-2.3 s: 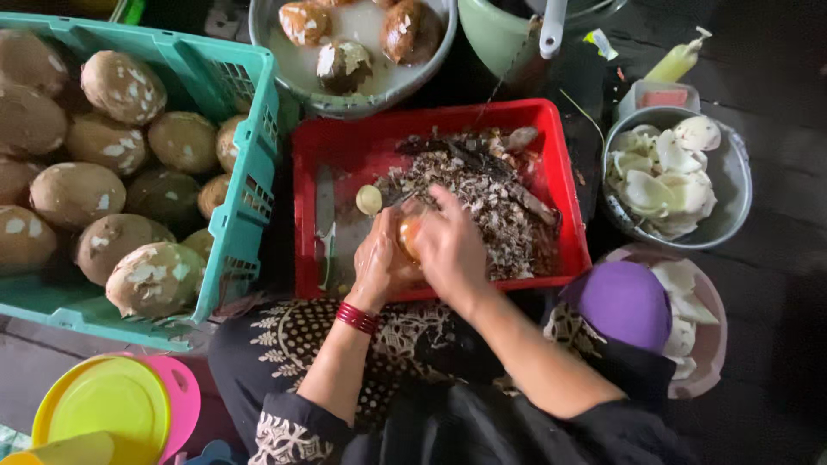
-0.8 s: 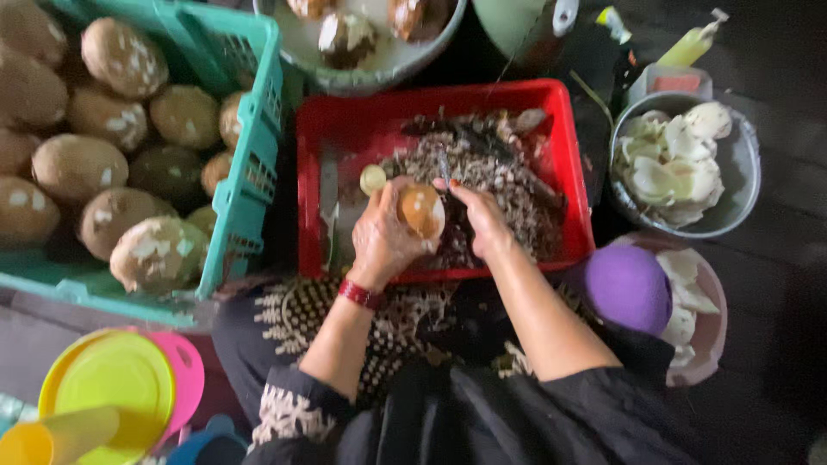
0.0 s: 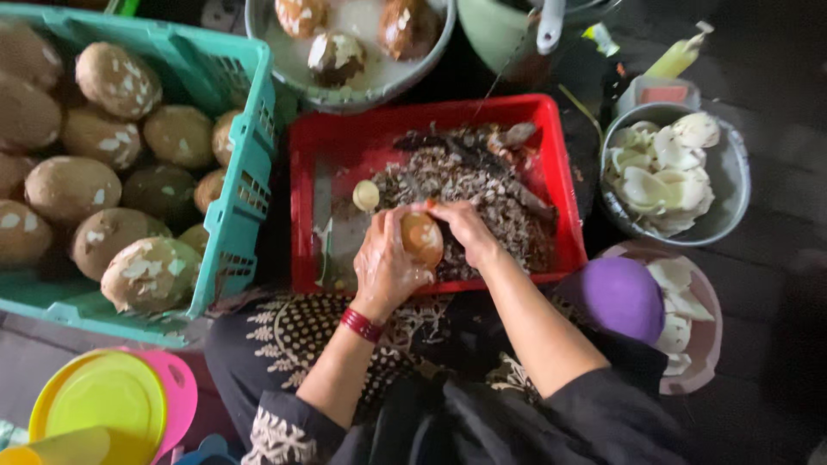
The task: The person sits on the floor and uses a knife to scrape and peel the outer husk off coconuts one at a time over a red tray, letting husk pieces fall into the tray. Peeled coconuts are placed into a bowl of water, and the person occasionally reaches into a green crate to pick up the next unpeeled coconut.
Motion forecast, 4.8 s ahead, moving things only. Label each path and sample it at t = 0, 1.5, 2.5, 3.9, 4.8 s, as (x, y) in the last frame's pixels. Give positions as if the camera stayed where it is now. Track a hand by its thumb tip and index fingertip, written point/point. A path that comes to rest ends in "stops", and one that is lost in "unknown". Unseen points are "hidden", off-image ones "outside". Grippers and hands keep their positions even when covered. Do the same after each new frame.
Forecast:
left hand: (427, 265)/(406, 209) (435, 251)/(404, 205) stops
right hand: (416, 211)/(401, 214) (416, 232)/(417, 222) (420, 224)/(418, 217) (413, 227)/(410, 210) (429, 202)/(420, 208)

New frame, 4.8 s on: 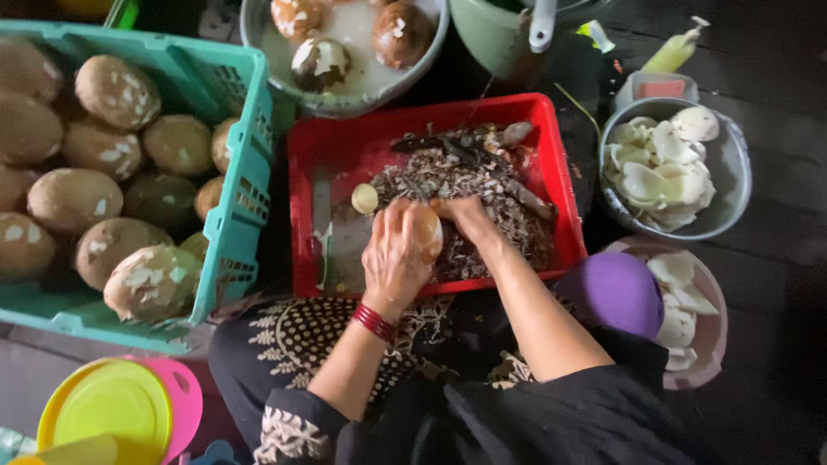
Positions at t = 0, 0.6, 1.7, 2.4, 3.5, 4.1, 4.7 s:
coconut with thin brown skin and white flesh: (421, 234) (420, 229) (407, 232) (422, 233) (403, 228) stops
left hand: (429, 251)/(417, 202) (439, 259)/(411, 206) (428, 240)/(400, 195) (433, 257)/(413, 204) (431, 232)/(395, 190) (429, 256)/(388, 195) (422, 245)/(397, 201)
right hand: (428, 202)/(420, 208) (420, 199)/(410, 197) (412, 229)/(413, 214) (435, 196)/(423, 207) (412, 217)/(417, 205) (440, 204)/(429, 202) (411, 224)/(411, 209)

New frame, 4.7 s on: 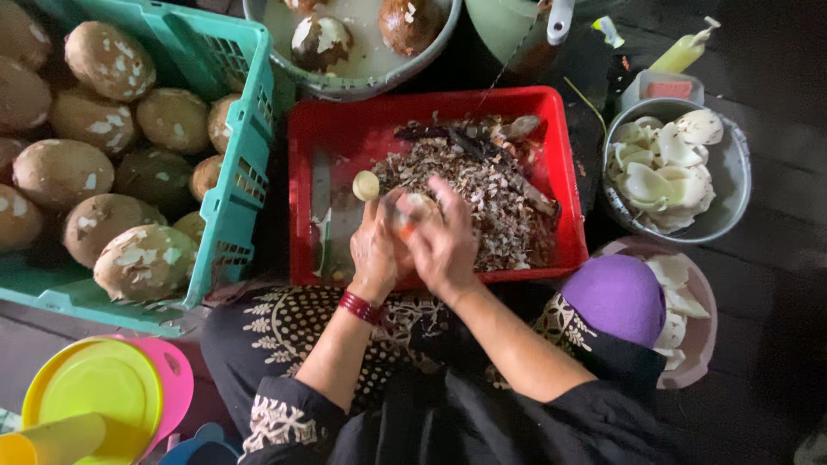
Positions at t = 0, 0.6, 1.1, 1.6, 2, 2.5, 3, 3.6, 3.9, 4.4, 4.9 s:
coconut with thin brown skin and white flesh: (410, 220) (416, 227) (409, 225) (409, 226) (410, 228) (417, 230) (423, 233) (412, 226) stops
small dark peeling knife: (393, 213) (414, 193) (431, 177) (421, 194) (426, 186) hidden hidden (392, 221) (409, 201) (435, 173) (379, 211)
left hand: (424, 236)/(401, 190) (413, 241)/(424, 190) (415, 263)/(403, 195) (431, 256)/(385, 199) (425, 256)/(392, 192) (427, 259)/(408, 203) (430, 267)/(424, 198) (434, 253)/(408, 196) (436, 244)/(419, 212) (437, 259)/(400, 197) (438, 241)/(409, 189)
right hand: (415, 216)/(415, 200) (437, 184)/(432, 191) (439, 190)/(425, 187) (435, 198)/(423, 198) (443, 197)/(428, 200) (420, 197)/(415, 207) (438, 194)/(429, 202) (423, 211)/(437, 195) (416, 202)/(419, 198) (449, 202)/(436, 199) (408, 214)/(415, 205)

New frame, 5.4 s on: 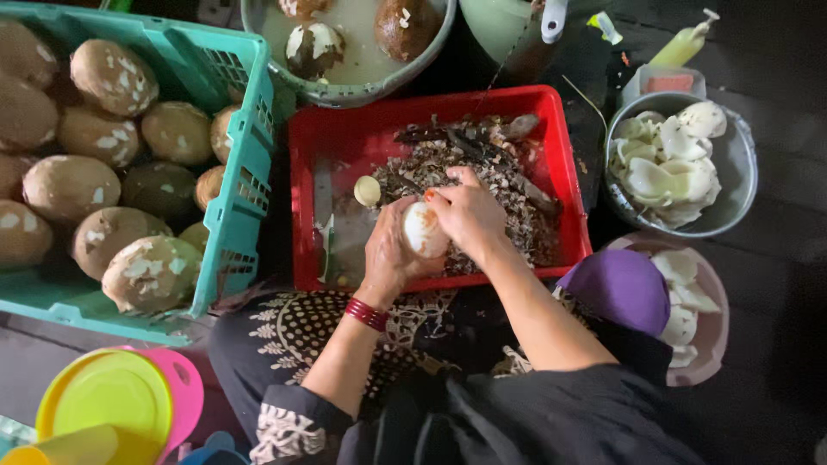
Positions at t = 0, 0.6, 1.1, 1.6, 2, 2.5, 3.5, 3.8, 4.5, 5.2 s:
coconut with thin brown skin and white flesh: (424, 230) (415, 226) (409, 221) (412, 229) (411, 223) stops
small dark peeling knife: (416, 186) (432, 174) (414, 182) (395, 191) (445, 163) (385, 209) hidden hidden (422, 175) (404, 171)
left hand: (430, 247)/(411, 205) (447, 252)/(393, 203) (431, 240)/(395, 194) (436, 248)/(407, 198) (441, 252)/(390, 195) (431, 240)/(418, 199) (435, 252)/(404, 213) (429, 244)/(404, 211) (433, 251)/(401, 207) (432, 238)/(403, 203)
right hand: (418, 202)/(417, 196) (450, 201)/(440, 206) (414, 233)/(410, 221) (416, 219)/(418, 214) (448, 195)/(438, 192) (411, 219)/(416, 209) (433, 199)/(424, 191) (426, 212)/(423, 212) (427, 195)/(416, 203) (422, 195)/(427, 198)

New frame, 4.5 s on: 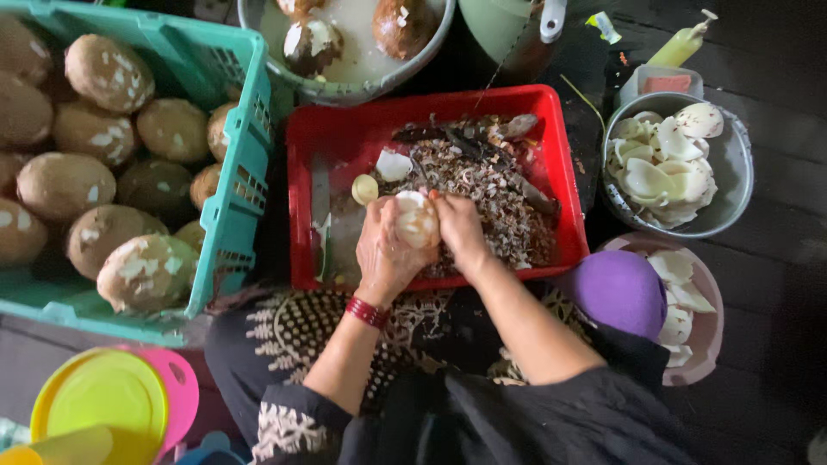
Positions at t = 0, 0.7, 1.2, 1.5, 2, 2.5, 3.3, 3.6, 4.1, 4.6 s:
small dark peeling knife: (420, 174) (402, 171) (443, 174) (433, 175) (414, 178) (436, 180) (393, 205) (373, 217) (433, 171) (393, 197)
left hand: (430, 250)/(400, 206) (430, 237)/(401, 202) (434, 250)/(396, 204) (432, 250)/(413, 209) (414, 231)/(415, 206) (442, 242)/(383, 190) (436, 244)/(411, 194) (432, 240)/(409, 191) (437, 251)/(379, 185) (429, 234)/(401, 183)
right hand: (425, 195)/(414, 202) (420, 194)/(425, 198) (449, 195)/(437, 191) (429, 199)/(417, 198) (422, 196)/(420, 192) (450, 195)/(438, 194) (420, 209)/(422, 206) (415, 216)/(409, 201) (443, 198)/(427, 199) (426, 203)/(421, 202)

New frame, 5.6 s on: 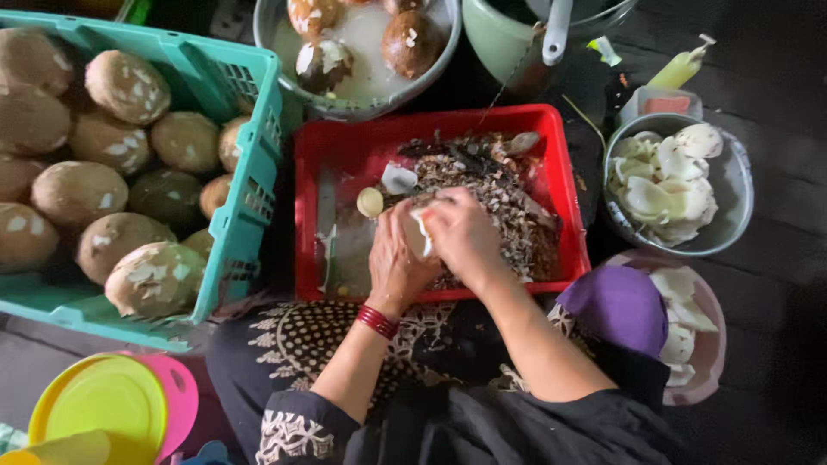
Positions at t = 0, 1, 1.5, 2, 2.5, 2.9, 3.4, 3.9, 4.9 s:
coconut with thin brown skin and white flesh: (419, 232) (418, 234) (413, 231) (358, 217) (386, 213) (369, 202) (376, 203) (378, 209) (354, 200)
large knife with worn handle: (510, 191) (510, 191) (510, 191) (510, 191) (501, 172) (468, 169) (397, 189) (368, 217) (386, 208)
left hand: (440, 251)/(408, 203) (438, 247)/(413, 208) (433, 240)/(411, 206) (338, 214)/(346, 193) (344, 207)/(376, 188) (325, 196)/(366, 182) (326, 194)/(358, 184) (324, 196)/(369, 182) (311, 202)/(345, 178)
right hand: (421, 212)/(418, 204) (424, 214)/(427, 220) (427, 210)/(425, 201) (511, 199)/(502, 187) (528, 197)/(530, 179) (500, 205)/(514, 187) (450, 246)/(446, 244) (420, 251)/(430, 262) (427, 255)/(430, 258)

